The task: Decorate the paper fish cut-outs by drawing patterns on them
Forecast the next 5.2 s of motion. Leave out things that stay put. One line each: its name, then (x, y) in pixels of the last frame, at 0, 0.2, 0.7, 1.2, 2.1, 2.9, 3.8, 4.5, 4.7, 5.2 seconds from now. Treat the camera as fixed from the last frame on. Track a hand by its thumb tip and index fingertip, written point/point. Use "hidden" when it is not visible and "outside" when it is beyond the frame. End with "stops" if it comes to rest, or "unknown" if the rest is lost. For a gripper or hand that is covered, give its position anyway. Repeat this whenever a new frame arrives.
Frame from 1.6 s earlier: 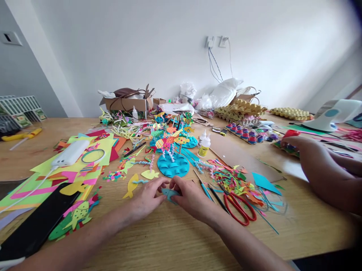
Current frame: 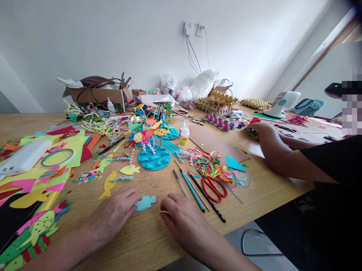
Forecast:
light blue paper fish: (145, 202) (143, 203) (143, 203) (143, 203) (143, 203) hidden (134, 199) stops
teal marker pen: (192, 190) (192, 190) (192, 190) (193, 193) (161, 230) (156, 192) (152, 193) stops
left hand: (134, 203)/(141, 207) (136, 198)/(138, 206) (131, 195)/(134, 202) (144, 210)/(149, 208) (140, 193)/(143, 204) unknown
right hand: (164, 212)/(162, 215) (179, 206)/(177, 212) (195, 190)/(193, 192) (194, 189)/(188, 183) (158, 205)/(152, 210) (147, 200)/(145, 201) (146, 203)/(143, 204) stops

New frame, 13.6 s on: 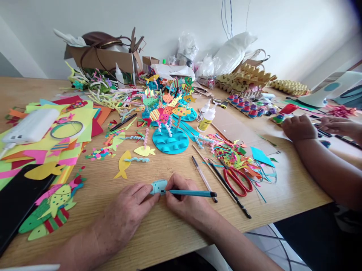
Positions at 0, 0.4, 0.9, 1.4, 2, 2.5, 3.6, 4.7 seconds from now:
teal marker pen: (189, 193) (189, 194) (189, 193) (189, 193) (195, 189) (192, 195) (190, 195) (190, 194)

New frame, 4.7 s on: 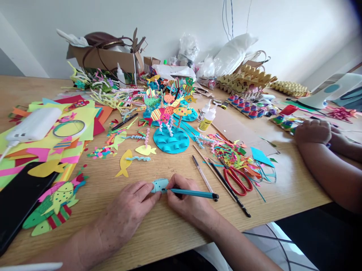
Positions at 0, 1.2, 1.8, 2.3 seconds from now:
teal marker pen: (190, 193) (212, 190) (241, 205) (204, 170)
left hand: (151, 199)/(161, 193) (148, 197)/(161, 194) (140, 195)/(156, 196) (144, 194)/(160, 197)
right hand: (170, 192)/(168, 193) (182, 183)/(181, 186) (236, 179)/(221, 176) (213, 178)/(206, 174)

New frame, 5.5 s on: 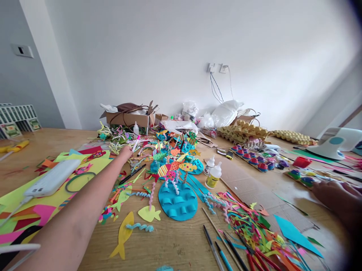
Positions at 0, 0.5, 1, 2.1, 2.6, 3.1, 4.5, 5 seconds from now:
light blue paper fish: (165, 269) (165, 269) (165, 269) (165, 269) (165, 269) (165, 269) hidden outside
white marker with pink tip: hidden hidden (152, 136) outside outside outside outside outside
pink marker cap: hidden hidden (142, 124) (189, 264) (183, 248) (191, 241) (191, 231) (191, 231)

